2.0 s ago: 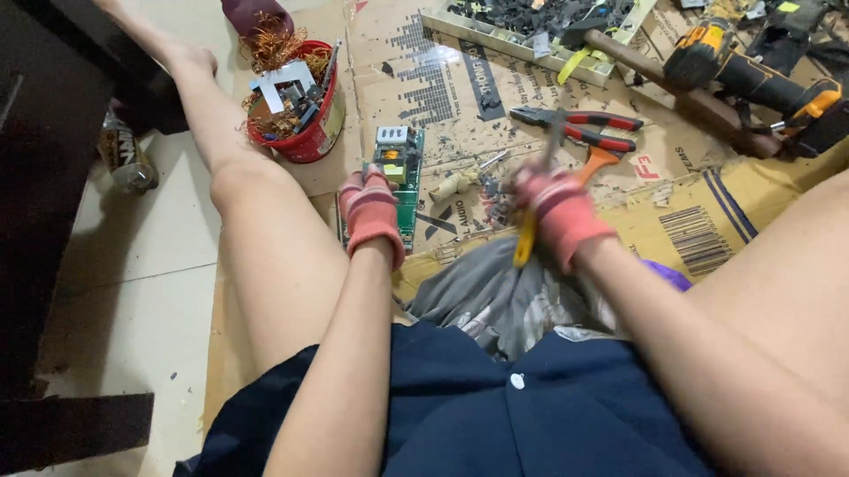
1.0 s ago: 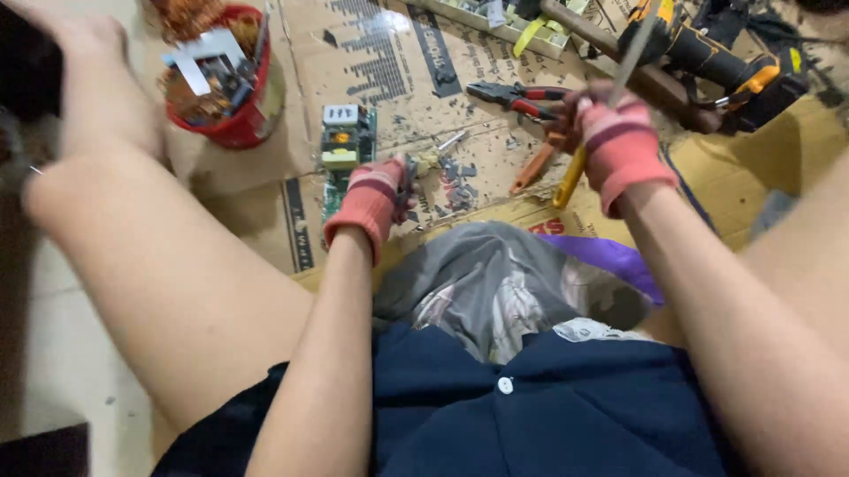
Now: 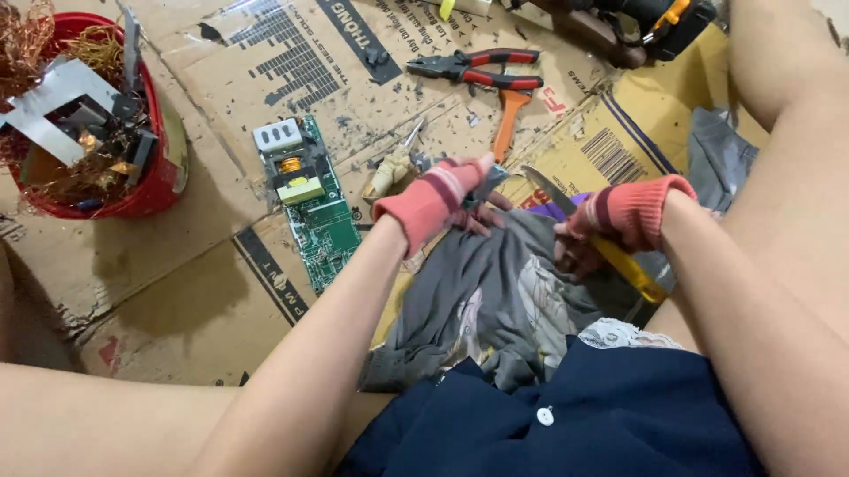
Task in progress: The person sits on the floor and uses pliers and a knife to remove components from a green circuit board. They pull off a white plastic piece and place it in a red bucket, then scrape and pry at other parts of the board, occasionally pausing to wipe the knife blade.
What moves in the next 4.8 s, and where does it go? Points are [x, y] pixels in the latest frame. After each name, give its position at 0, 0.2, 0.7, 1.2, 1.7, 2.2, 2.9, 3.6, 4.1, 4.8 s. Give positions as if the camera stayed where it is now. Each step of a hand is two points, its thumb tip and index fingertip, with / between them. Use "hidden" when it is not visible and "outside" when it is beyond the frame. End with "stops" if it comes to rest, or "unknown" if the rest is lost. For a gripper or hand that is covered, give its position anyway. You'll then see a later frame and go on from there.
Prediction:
yellow-handled knife: [593, 235] [633, 275] [666, 237] [686, 129] [621, 273] [564, 237] [643, 116] [565, 271] [611, 180] [623, 240]
gray patterned cloth: [491, 291] [493, 308] [526, 305] [539, 294] [486, 293] [477, 286] [521, 282] [486, 290] [540, 248] [545, 325]
small dark circuit board piece: [486, 187] [463, 184] [498, 250] hidden hidden hidden hidden hidden hidden hidden
left hand: [491, 153]/[489, 163] [464, 157]/[471, 170] [517, 223]/[511, 265] [547, 202]/[538, 205] [479, 160]/[459, 155] [471, 170]/[451, 168] [466, 165]/[449, 171] [458, 168]/[448, 178] [541, 279]/[524, 275] [579, 274]/[554, 279]
right hand: [560, 229]/[563, 256] [600, 259]/[599, 283] [645, 213]/[632, 229] [654, 122]/[634, 136] [569, 217]/[577, 239] [551, 189]/[543, 205] [619, 100]/[625, 117] [513, 274]/[522, 291] [571, 174]/[570, 186] [610, 262]/[612, 268]

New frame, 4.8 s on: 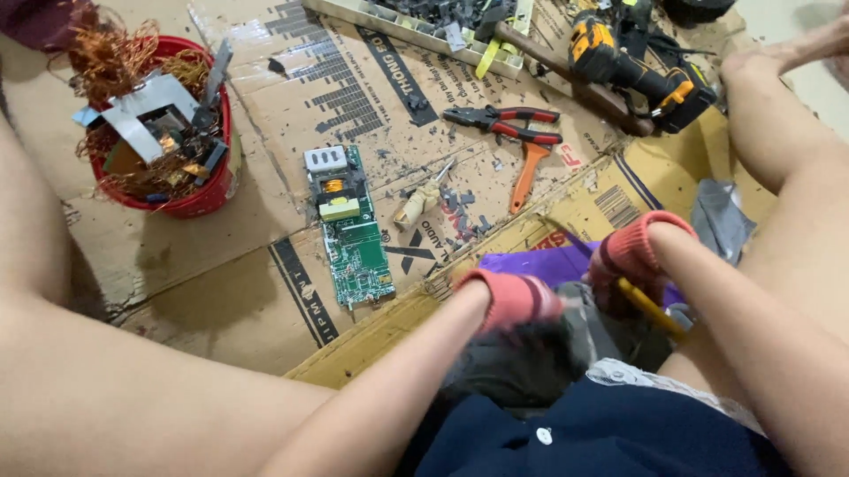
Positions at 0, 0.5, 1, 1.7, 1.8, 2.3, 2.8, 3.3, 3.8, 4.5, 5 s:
yellow-handled knife: [616, 278] [592, 184] [509, 220] [455, 199] [496, 165] [561, 162] [508, 220] [475, 224] [469, 226] [476, 227] [497, 203]
gray patterned cloth: [550, 344] [714, 453] stops
small dark circuit board piece: hidden hidden [436, 278] [483, 366] [481, 366] [427, 166] [435, 234] [438, 229] [430, 230] [434, 227] [440, 228]
left hand: [581, 301]/[554, 309] [531, 289]/[511, 307] [435, 302]/[437, 286] [479, 304]/[473, 323] [472, 305]/[469, 326] [448, 156]/[427, 152] [429, 234]/[423, 227] [438, 224]/[433, 224] [427, 230]/[429, 227] [434, 227]/[437, 224] [439, 224]/[435, 225]
right hand: [604, 298]/[605, 304] [569, 188]/[561, 210] [479, 217]/[472, 212] [434, 186]/[429, 195] [468, 145]/[461, 158] [545, 141]/[529, 146] [501, 212]/[489, 205] [473, 215]/[467, 212] [468, 225]/[460, 226] [472, 223]/[470, 230] [485, 202]/[484, 197]

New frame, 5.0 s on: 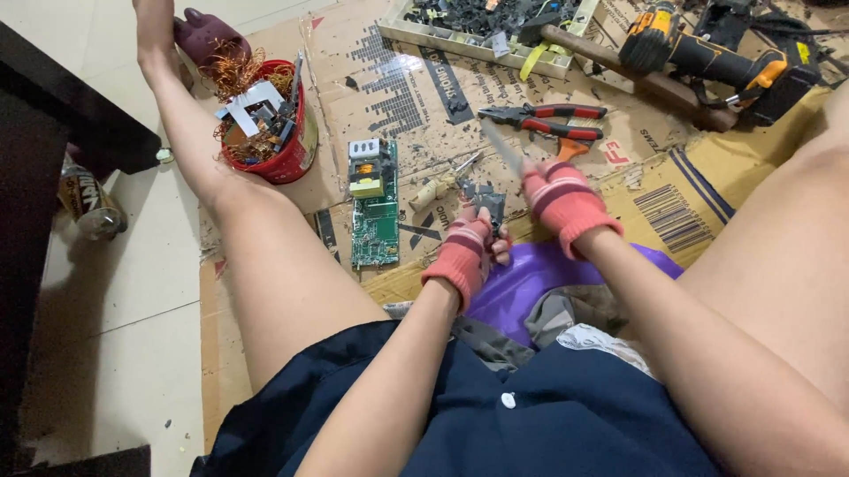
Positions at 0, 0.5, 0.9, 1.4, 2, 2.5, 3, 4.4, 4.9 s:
yellow-handled knife: [533, 183] [498, 200] [491, 204] [496, 205] [495, 209] [518, 192] [525, 185] [519, 194] [511, 212]
left hand: [486, 205]/[485, 207] [463, 207]/[487, 212] [451, 218]/[474, 222] [452, 205]/[475, 215] [460, 208]/[477, 212] [487, 197]/[486, 197] [506, 207]/[497, 205] [510, 217]/[483, 207] [515, 220]/[492, 217]
right hand: [515, 179]/[526, 178] [481, 203]/[489, 201] [478, 208]/[486, 208] [493, 197]/[499, 225] [489, 205]/[493, 227] [510, 188]/[506, 187] [511, 194]/[512, 189] [510, 186]/[503, 194] [502, 203]/[506, 207]

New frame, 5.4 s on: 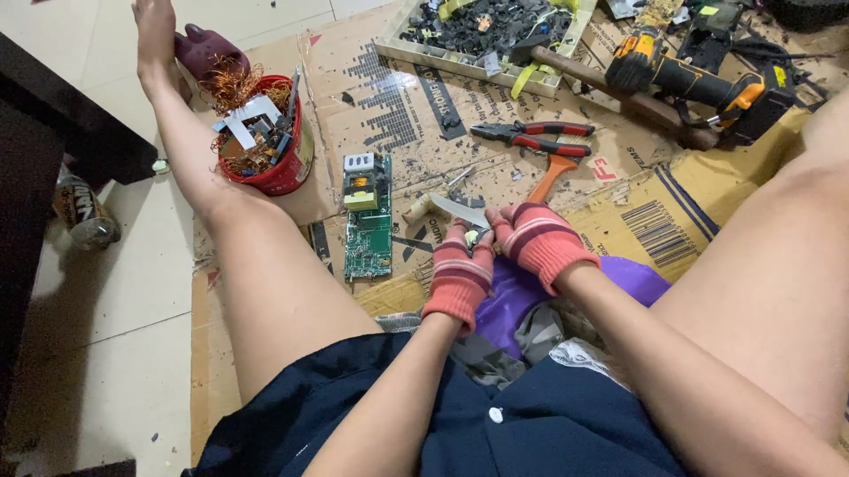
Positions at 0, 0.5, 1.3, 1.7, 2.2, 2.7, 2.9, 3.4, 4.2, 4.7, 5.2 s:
yellow-handled knife: [496, 224] [496, 231] [506, 223] [513, 228] [528, 210] [534, 188] [543, 185] [494, 172] [476, 183] [457, 180] [508, 168]
small dark circuit board piece: [475, 238] [474, 241] [485, 240] [485, 239] [502, 240] [542, 271] stops
left hand: [493, 230]/[472, 232] [493, 235]/[475, 236] [479, 235]/[482, 232] [481, 226]/[479, 230] [487, 236]/[481, 229] [489, 240]/[488, 234] [495, 232]/[494, 228] [508, 221]/[494, 226] [501, 207]/[497, 215] [493, 213]/[478, 220] [523, 214]/[504, 217]
right hand: [491, 220]/[497, 228] [488, 227]/[495, 234] [500, 230]/[508, 236] [502, 236]/[513, 239] [520, 213]/[515, 220] [513, 201]/[522, 204] [512, 194]/[522, 186] [527, 154]/[495, 155] [575, 119]/[527, 115] [524, 131]/[500, 133] [547, 132]/[519, 140]

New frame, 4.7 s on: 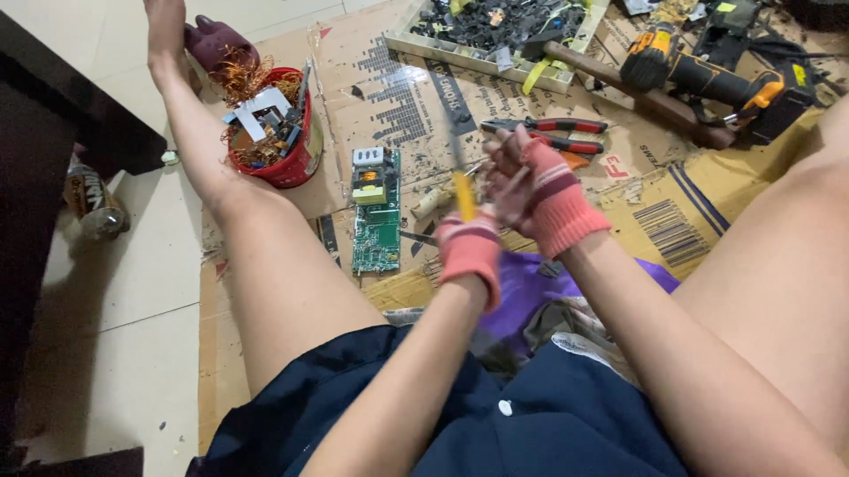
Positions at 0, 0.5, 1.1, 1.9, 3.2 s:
yellow-handled knife: [460, 172] [513, 160] [498, 144] [639, 150] [594, 170]
small dark circuit board piece: [549, 268] [549, 268] [550, 257] [551, 244] [510, 229]
left hand: [496, 206]/[481, 213] [526, 207]/[508, 210] [505, 193]/[494, 215] [556, 252]/[521, 222] [529, 239]/[504, 227]
right hand: [531, 122]/[505, 124] [554, 124]/[525, 132] [499, 164]/[489, 180] [591, 191]/[621, 166] [519, 182]/[567, 191]

